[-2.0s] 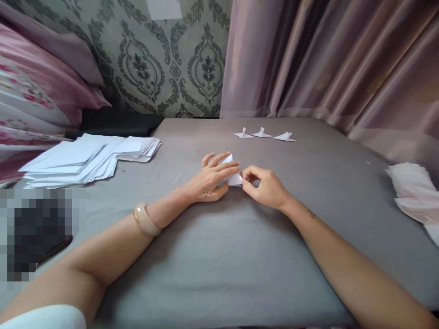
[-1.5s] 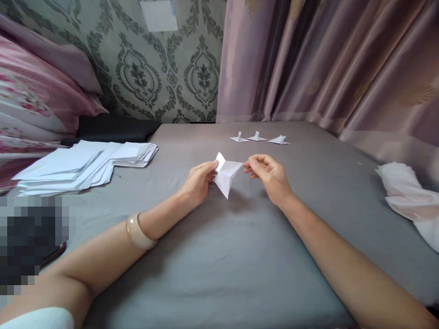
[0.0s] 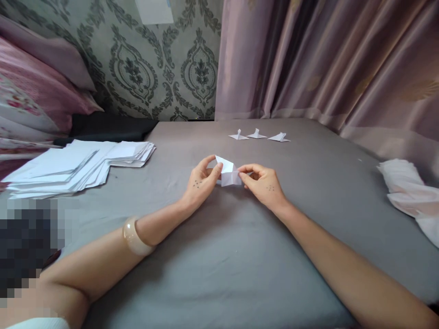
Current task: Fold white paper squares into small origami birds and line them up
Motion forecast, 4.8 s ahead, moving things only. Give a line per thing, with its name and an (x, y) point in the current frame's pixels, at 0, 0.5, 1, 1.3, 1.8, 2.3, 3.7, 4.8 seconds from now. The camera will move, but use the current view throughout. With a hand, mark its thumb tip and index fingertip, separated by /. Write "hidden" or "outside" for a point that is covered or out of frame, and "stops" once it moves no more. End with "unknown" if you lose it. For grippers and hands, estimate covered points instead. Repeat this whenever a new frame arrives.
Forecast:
partly folded white origami paper: (228, 173) (232, 172) (233, 173) (232, 176) (232, 179) (231, 184) (231, 171) (233, 177)
left hand: (225, 166)/(221, 157) (228, 173)/(230, 170) (229, 175)/(231, 174) (230, 177)/(232, 177) (232, 179)/(232, 175) (232, 175)/(229, 176) (224, 179)/(230, 177) (234, 176)/(231, 179)
right hand: (239, 174)/(237, 172) (241, 172)/(240, 171) (239, 173)/(239, 174) (236, 176)/(235, 178) (239, 181)/(234, 183) (231, 179)/(234, 180) (233, 176)/(232, 177) (233, 177)/(237, 181)

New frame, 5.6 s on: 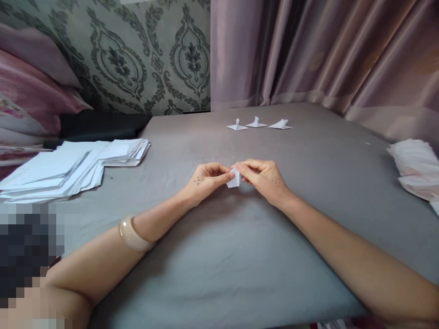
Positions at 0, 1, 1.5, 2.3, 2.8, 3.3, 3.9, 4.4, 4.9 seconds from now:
partly folded white origami paper: (234, 177) (229, 167) (233, 167) (233, 173) (236, 177) (233, 170) (224, 177) stops
left hand: (237, 174)/(233, 178) (231, 166)/(225, 174) (230, 168)/(233, 173) (233, 171)/(234, 180) (237, 176)/(236, 184) (228, 173)/(228, 176) (218, 175)/(219, 179) (216, 182)/(220, 178) (224, 186)/(220, 177)
right hand: (236, 166)/(234, 173) (228, 168)/(231, 168) (231, 168)/(236, 168) (233, 173)/(233, 177) (235, 183)/(236, 184) (235, 176)/(238, 173) (232, 177)/(226, 175) (229, 182)/(224, 178) (231, 177)/(226, 178)

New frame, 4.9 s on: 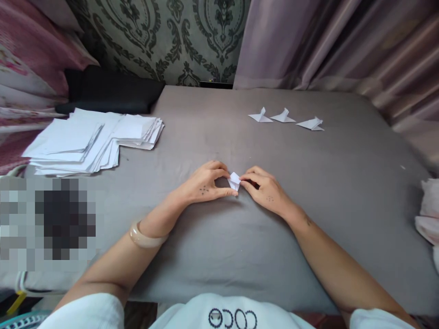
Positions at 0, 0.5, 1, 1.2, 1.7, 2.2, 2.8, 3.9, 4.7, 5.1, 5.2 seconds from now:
partly folded white origami paper: (235, 182) (235, 183) (235, 183) (234, 182) (235, 180) (235, 180) (235, 179) (237, 182) (239, 173) (238, 178) (237, 179)
left hand: (236, 194)/(232, 181) (229, 179)/(231, 180) (229, 179)/(229, 180) (228, 177)/(229, 179) (230, 177)/(228, 179) (229, 177)/(227, 178) (224, 190)/(229, 191) (232, 178)/(229, 181) (239, 177)/(237, 176) (231, 178)/(236, 181) (231, 180)/(236, 184)
right hand: (243, 183)/(238, 182) (248, 183)/(242, 178) (243, 181)/(241, 183) (243, 178)/(240, 181) (241, 177)/(242, 181) (240, 178)/(242, 181) (243, 185)/(232, 182) (250, 178)/(242, 172) (242, 177)/(243, 175) (249, 178)/(239, 177) (248, 180)/(238, 180)

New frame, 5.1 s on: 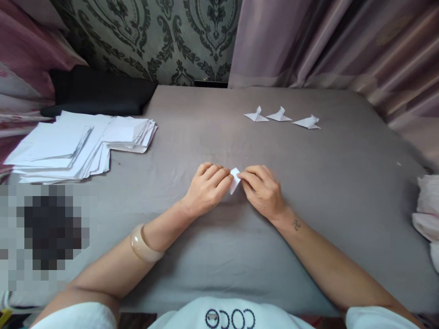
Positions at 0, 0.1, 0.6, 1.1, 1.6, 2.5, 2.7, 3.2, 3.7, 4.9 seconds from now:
partly folded white origami paper: (235, 180) (234, 181) (232, 185) (233, 185) (232, 185) (233, 185) (232, 185) (234, 186) (220, 161) (230, 172)
left hand: (227, 181)/(232, 183) (227, 183)/(232, 186) (224, 190)/(230, 185) (228, 183)/(228, 184) (229, 182)/(228, 185) (224, 185)/(230, 187) (217, 181)/(225, 187) (231, 186)/(228, 182) (218, 166)/(212, 163) (224, 174)/(222, 163)
right hand: (246, 179)/(236, 179) (244, 182)/(235, 182) (241, 190)/(235, 186) (243, 186)/(238, 186) (241, 184)/(240, 187) (239, 182)/(234, 179) (239, 183)/(233, 180) (241, 179)/(236, 178) (244, 161)/(242, 158) (239, 176)/(234, 177)

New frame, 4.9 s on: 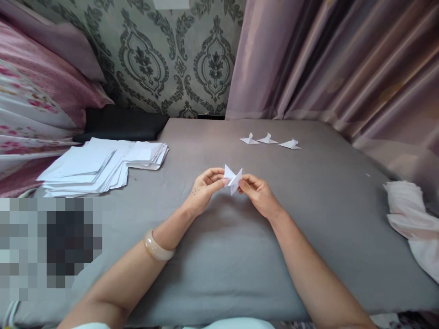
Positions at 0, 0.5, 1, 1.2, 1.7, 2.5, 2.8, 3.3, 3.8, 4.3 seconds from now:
left hand: (228, 181)/(226, 173) (232, 185)/(231, 186) (233, 187)/(230, 186) (231, 184)/(229, 183) (231, 182)/(227, 182) (232, 183)/(228, 178) (232, 183)/(231, 176) (231, 181)/(231, 178) (232, 183)/(231, 178) (236, 187)/(235, 185)
right hand: (240, 182)/(236, 184) (240, 183)/(237, 184) (236, 184)/(235, 185) (235, 183)/(235, 184) (233, 187)/(230, 183) (234, 184)/(233, 181) (233, 184)/(233, 182) (235, 181)/(234, 181) stops

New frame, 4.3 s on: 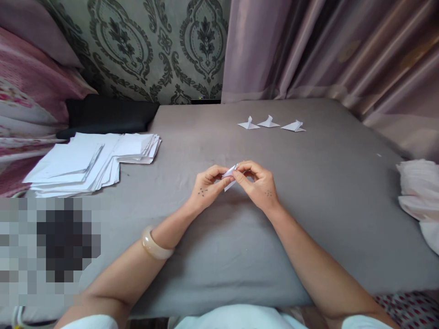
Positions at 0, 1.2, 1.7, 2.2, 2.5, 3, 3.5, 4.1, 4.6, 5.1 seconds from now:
left hand: (235, 178)/(234, 175) (236, 178)/(233, 180) (236, 179)/(233, 180) (236, 182)/(233, 183) (238, 183)/(233, 183) (230, 172)/(226, 177) (229, 172)/(225, 176) (229, 172)/(228, 177) (229, 180)/(226, 176) (221, 186)/(228, 184)
right hand: (235, 172)/(237, 174) (233, 174)/(233, 173) (235, 173)/(235, 176) (233, 175)/(233, 176) (234, 175)/(233, 176) (229, 177)/(228, 174) (226, 178)/(228, 177) (230, 180)/(231, 182) (230, 181)/(231, 182) (235, 184)/(231, 181)

